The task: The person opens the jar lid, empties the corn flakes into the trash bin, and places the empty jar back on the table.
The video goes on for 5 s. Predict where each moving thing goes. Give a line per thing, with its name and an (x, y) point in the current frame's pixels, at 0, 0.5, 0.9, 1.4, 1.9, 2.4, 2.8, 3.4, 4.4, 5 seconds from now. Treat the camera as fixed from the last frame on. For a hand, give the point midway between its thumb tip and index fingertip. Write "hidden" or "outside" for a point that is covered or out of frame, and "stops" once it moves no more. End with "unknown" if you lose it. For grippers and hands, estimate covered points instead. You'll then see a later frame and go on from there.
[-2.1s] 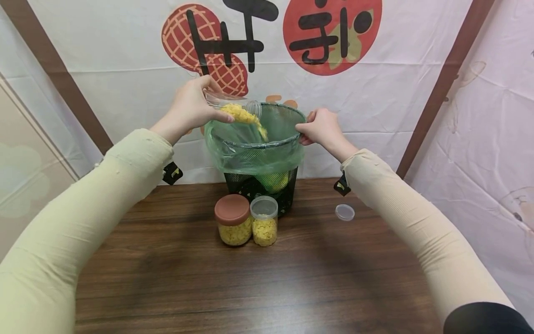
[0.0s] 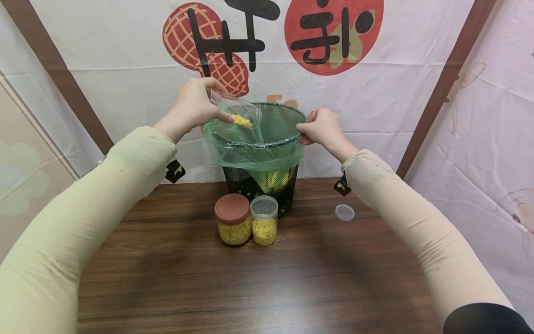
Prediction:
tall clear plastic jar without lid: (234, 109) (236, 109) (236, 109) (238, 107) (239, 108) (240, 107) (241, 106) (239, 106) (238, 95) (239, 91)
left hand: (220, 106) (222, 107) (222, 108) (224, 106) (226, 107) (223, 103) (227, 101) (229, 91) (227, 82) (224, 79)

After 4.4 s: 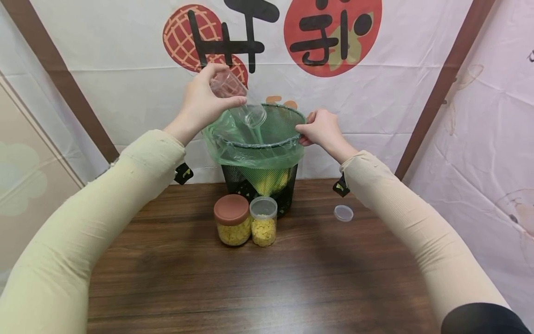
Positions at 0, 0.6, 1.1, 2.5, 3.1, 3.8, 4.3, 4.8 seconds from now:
tall clear plastic jar without lid: (238, 96) (239, 92) (237, 95) (241, 100) (237, 105) (238, 110) (238, 111) (232, 111)
left hand: (227, 83) (224, 80) (225, 84) (228, 88) (230, 92) (230, 100) (220, 105) (212, 105)

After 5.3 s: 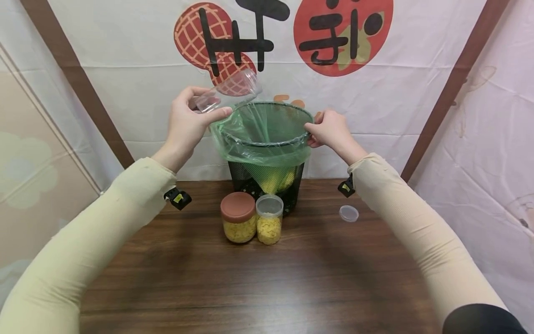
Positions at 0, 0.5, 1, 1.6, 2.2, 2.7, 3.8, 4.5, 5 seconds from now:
tall clear plastic jar without lid: (226, 94) (213, 96) (194, 92) (181, 99) (166, 123) (172, 163) (181, 209) (185, 221) (186, 221)
left hand: (212, 101) (199, 105) (181, 103) (172, 112) (165, 136) (172, 170) (178, 217) (179, 228) (162, 189)

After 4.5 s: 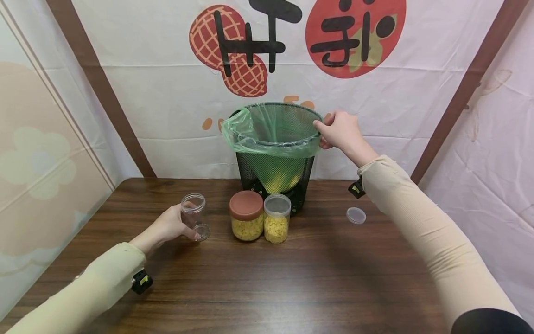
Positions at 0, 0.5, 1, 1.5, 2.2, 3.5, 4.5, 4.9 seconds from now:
left hand: (189, 224) (174, 185) (213, 115) (221, 119) (208, 115) (221, 158) (197, 137) (192, 155)
right hand: (308, 126) (308, 127) (308, 126) (308, 126) (308, 126) (308, 126) (327, 122) (338, 145)

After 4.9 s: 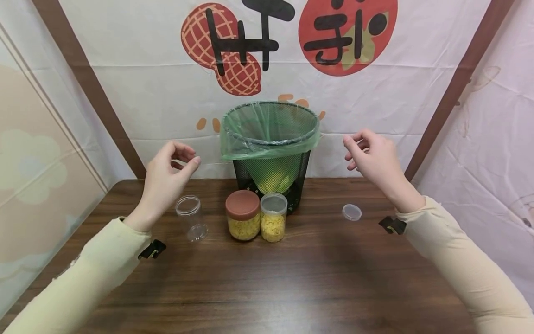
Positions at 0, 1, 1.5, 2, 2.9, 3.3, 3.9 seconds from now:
left hand: (185, 155) (180, 205) (179, 222) (165, 227) (156, 226) (154, 227) (160, 224)
right hand: (333, 143) (336, 197) (324, 209) (303, 203) (270, 207) (264, 208) (264, 207)

